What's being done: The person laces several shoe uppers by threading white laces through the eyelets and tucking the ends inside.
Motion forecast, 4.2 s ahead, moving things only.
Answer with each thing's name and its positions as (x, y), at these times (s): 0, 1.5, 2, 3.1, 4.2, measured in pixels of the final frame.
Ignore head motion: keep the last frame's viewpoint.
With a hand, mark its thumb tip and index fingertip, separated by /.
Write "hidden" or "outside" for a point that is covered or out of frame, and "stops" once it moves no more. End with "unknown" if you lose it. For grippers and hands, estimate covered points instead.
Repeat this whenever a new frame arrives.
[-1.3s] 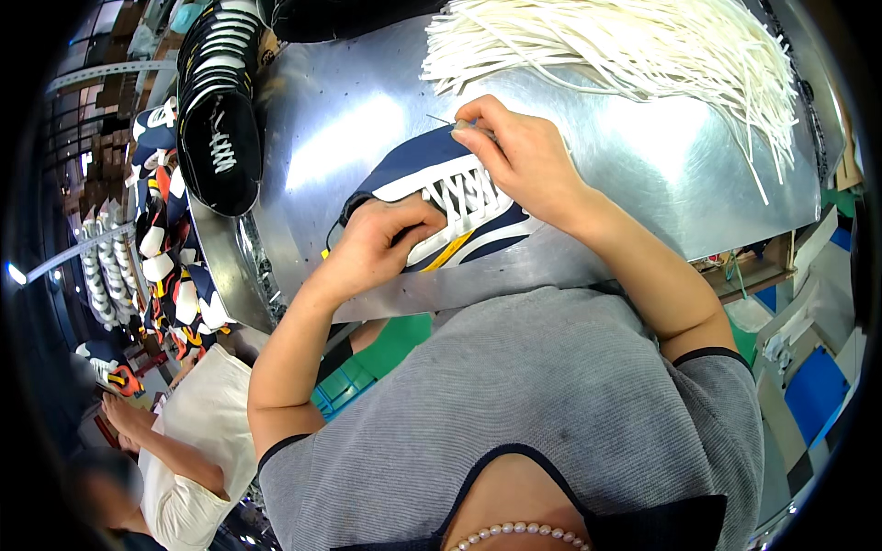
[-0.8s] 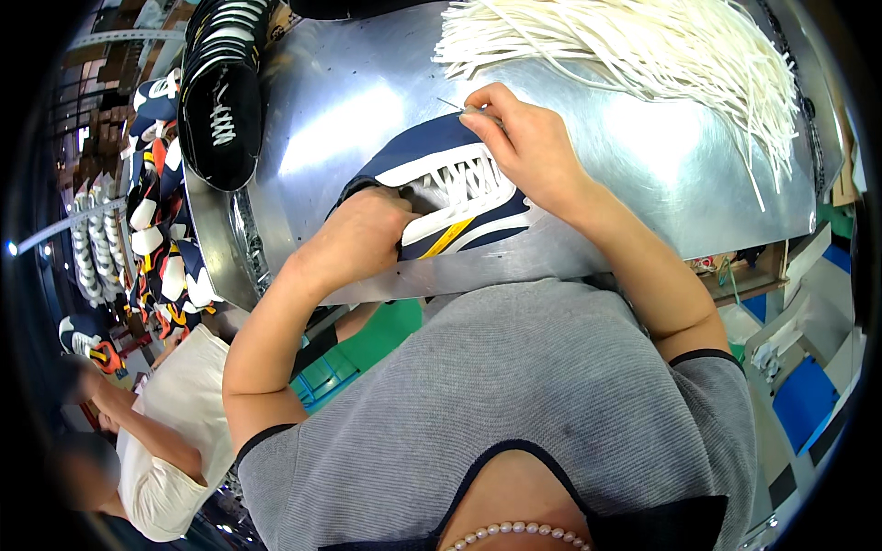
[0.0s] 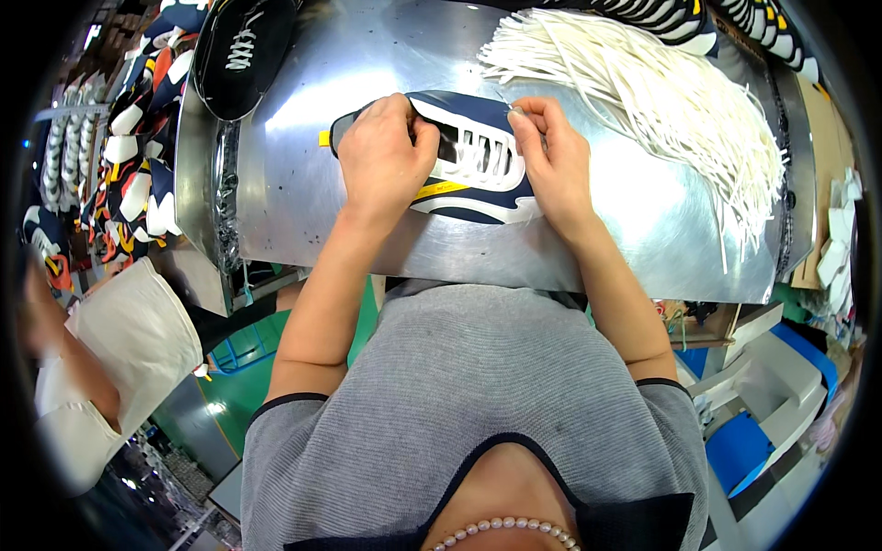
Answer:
navy and white shoe upper: (452, 156) (242, 59) stops
navy and white shoe upper: hidden outside (338, 111) (387, 112) (380, 152)
lacing awl: (521, 110) (580, 66) (464, 116) (473, 122) hidden
white shoelace: hidden hidden (584, 118) (448, 176) (461, 210)
left hand: (419, 122)/(410, 123) outside (468, 181)/(462, 132) (403, 109)/(432, 116) (451, 153)/(447, 118)
right hand: (510, 118)/(517, 112) (557, 54)/(566, 44) (419, 140)/(415, 138) (443, 125)/(439, 128) (454, 124)/(465, 110)

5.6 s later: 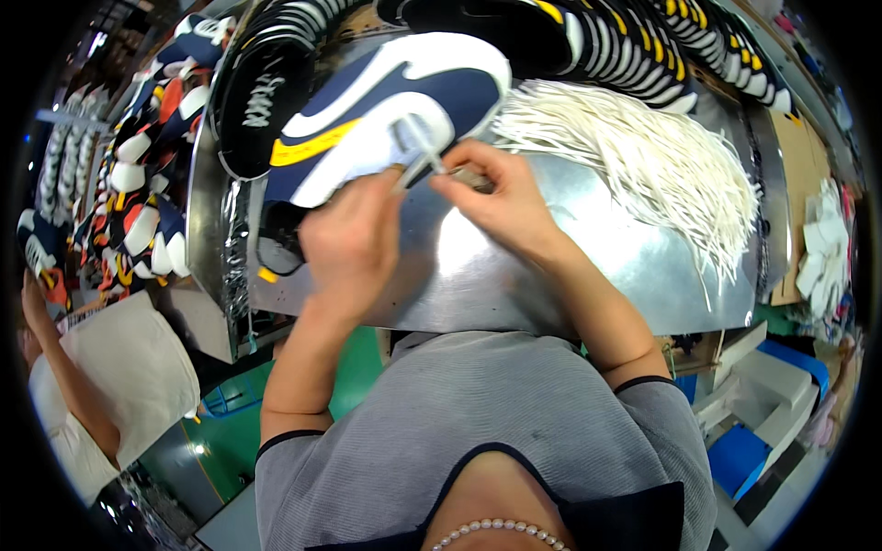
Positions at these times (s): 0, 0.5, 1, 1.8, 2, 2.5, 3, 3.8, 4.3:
navy and white shoe upper: (386, 131) (300, 60) (448, 178) (421, 191) (420, 209) (429, 200) (440, 203) (412, 193) (407, 205)
lacing awl: (471, 178) (579, 322) (547, 159) (510, 173) (474, 159) (490, 194) (476, 224) (537, 165) (529, 192)
white shoelace: (430, 154) (418, 180) (499, 190) (494, 216) (464, 210) (465, 207) (458, 193) (477, 239) (465, 242)
left hand: (393, 196)/(393, 176) (278, 100)/(264, 83) (415, 206)/(417, 178) (417, 223)/(417, 194) (425, 239)/(422, 207) (449, 204)/(431, 205) (448, 218)/(439, 212) (426, 229)/(428, 211) (407, 218)/(407, 203)
right hand: (434, 186)/(441, 177) (562, 323)/(572, 321) (506, 167)/(502, 173) (473, 183)/(476, 182) (440, 165)/(450, 171) (484, 196)/(489, 186) (477, 222)/(485, 224) (493, 187)/(522, 166) (494, 200)/(521, 182)

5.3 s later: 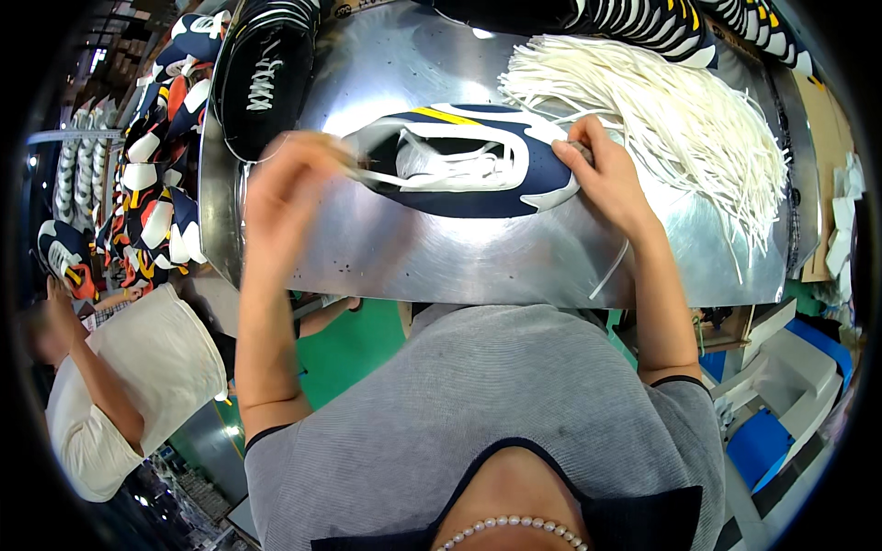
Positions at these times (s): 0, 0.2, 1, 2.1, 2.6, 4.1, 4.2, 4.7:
navy and white shoe upper: (462, 161) (475, 159) (456, 172) (467, 183) stops
lacing awl: (582, 150) (600, 137) (515, 147) hidden (507, 134) (507, 220) stops
white shoelace: (448, 172) (489, 167) (498, 180) (512, 212) (514, 206) (503, 184) (505, 184) (486, 178)
left hand: (333, 176)/(339, 166) (414, 113)/(408, 106) (480, 146)/(471, 155) (471, 173)/(479, 188) (487, 178)/(485, 165) (478, 207)/(458, 193) (481, 211)/(461, 198) (485, 226)/(480, 218)
right hand: (555, 150)/(574, 149) (576, 135)/(588, 132) (486, 161)/(506, 129) (503, 164)/(513, 160) (504, 134)/(509, 132) (510, 222)/(512, 219) (514, 226)/(517, 225) (488, 206)/(502, 195)

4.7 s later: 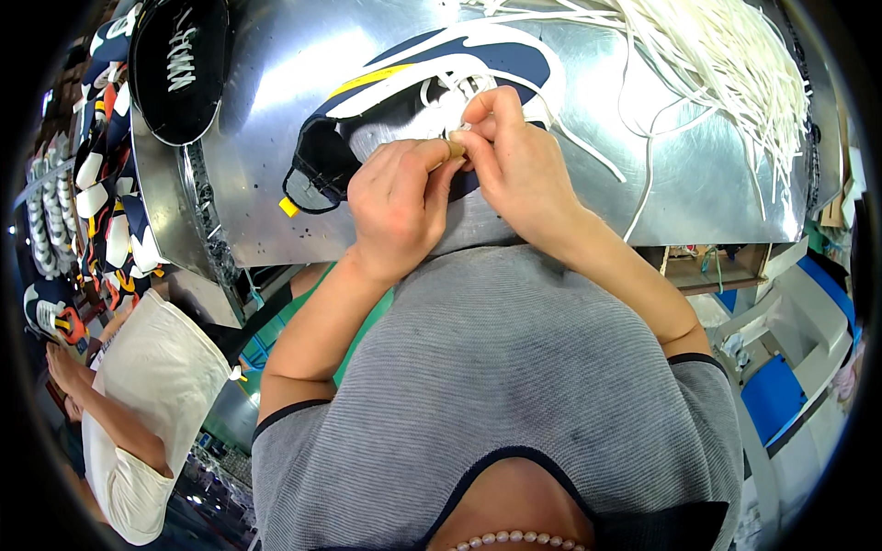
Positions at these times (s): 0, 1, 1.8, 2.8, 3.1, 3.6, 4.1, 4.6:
navy and white shoe upper: (427, 110) (427, 136) (443, 148) (444, 130) (445, 122) (404, 65) (425, 60) (418, 89)
lacing awl: (487, 150) (482, 142) (464, 75) (572, 96) (555, 101) (544, 240) (516, 211) (517, 40)
white shoelace: (452, 99) (482, 189) (504, 141) (477, 120) (477, 110) (443, 60) (471, 78) (468, 69)
left hand: (457, 160)/(449, 153) (454, 188)/(445, 190) (453, 126)/(418, 101) (424, 116)/(391, 82) (395, 121)/(378, 81) (416, 89)/(390, 77) (437, 100)/(420, 71) (462, 111)/(436, 87)
right hand: (460, 134)/(476, 118) (474, 164)/(464, 147) (446, 106)/(437, 80) (537, 122)/(556, 92) (534, 116)/(553, 96) (540, 255)/(529, 237) (487, 227)/(494, 220) (475, 39)/(483, 23)

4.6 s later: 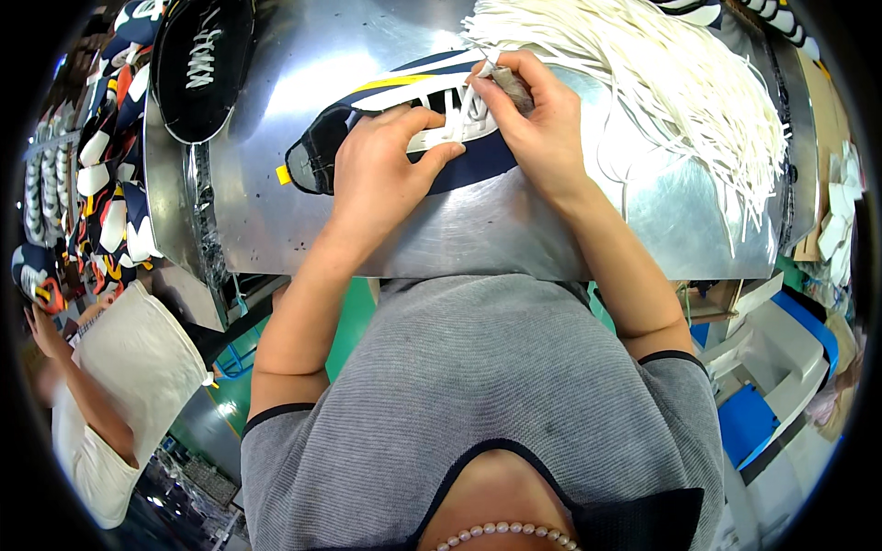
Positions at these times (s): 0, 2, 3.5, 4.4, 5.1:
navy and white shoe upper: (420, 124) (435, 150) (424, 152) (426, 161) (430, 137)
lacing awl: (511, 87) hidden hidden (466, 153) (516, 180)
white shoelace: (466, 110) (463, 153) (447, 167) (445, 153) (456, 129)
left hand: (457, 148)/(436, 123) (449, 192)/(432, 172) (429, 142)/(419, 111) (439, 149)/(413, 91) (416, 176)/(397, 137)
right hand: (475, 84)/(484, 70) outside (446, 143)/(445, 121) (462, 155)/(444, 139) (477, 185)/(482, 174)

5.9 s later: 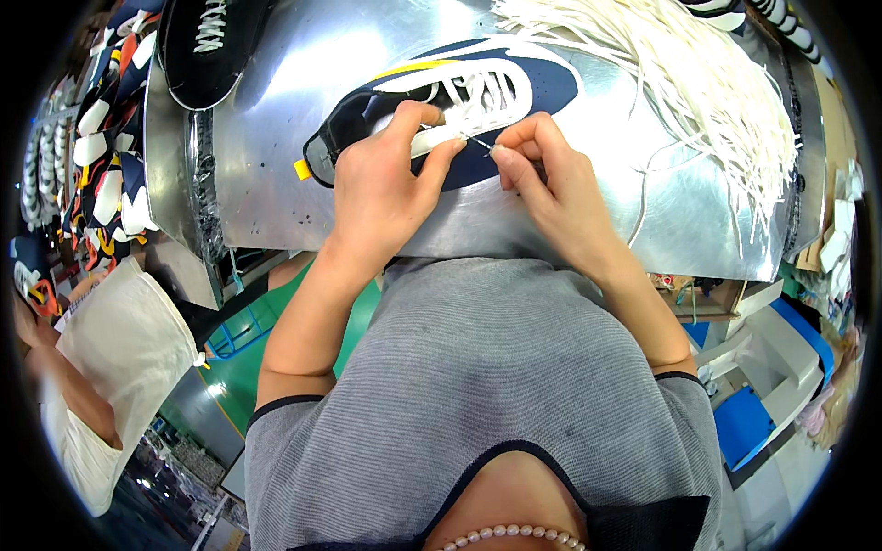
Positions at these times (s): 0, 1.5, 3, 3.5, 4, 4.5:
navy and white shoe upper: (444, 113) (417, 135) (208, 38) stops
navy and white shoe upper: hidden hidden (386, 88) (359, 106) (416, 76) (402, 80)
lacing awl: (496, 149) (491, 67) (602, 181) (464, 79) (493, 94) (502, 115)
white shoelace: (478, 103) (425, 113) (204, 32) stops
white shoelace: hidden hidden (567, 166) (439, 125) (461, 119) (482, 157)
left hand: (457, 143)/(435, 124) (354, 218)/(357, 187) (456, 109)/(470, 69) (366, 71)/(355, 97) (394, 44)/(460, 58) (444, 75)/(460, 86)
right hand: (495, 150)/(506, 145) (462, 68)/(472, 49) (571, 179)/(567, 174) (433, 83)/(430, 92) (456, 92)/(451, 101) (465, 117)/(463, 116)

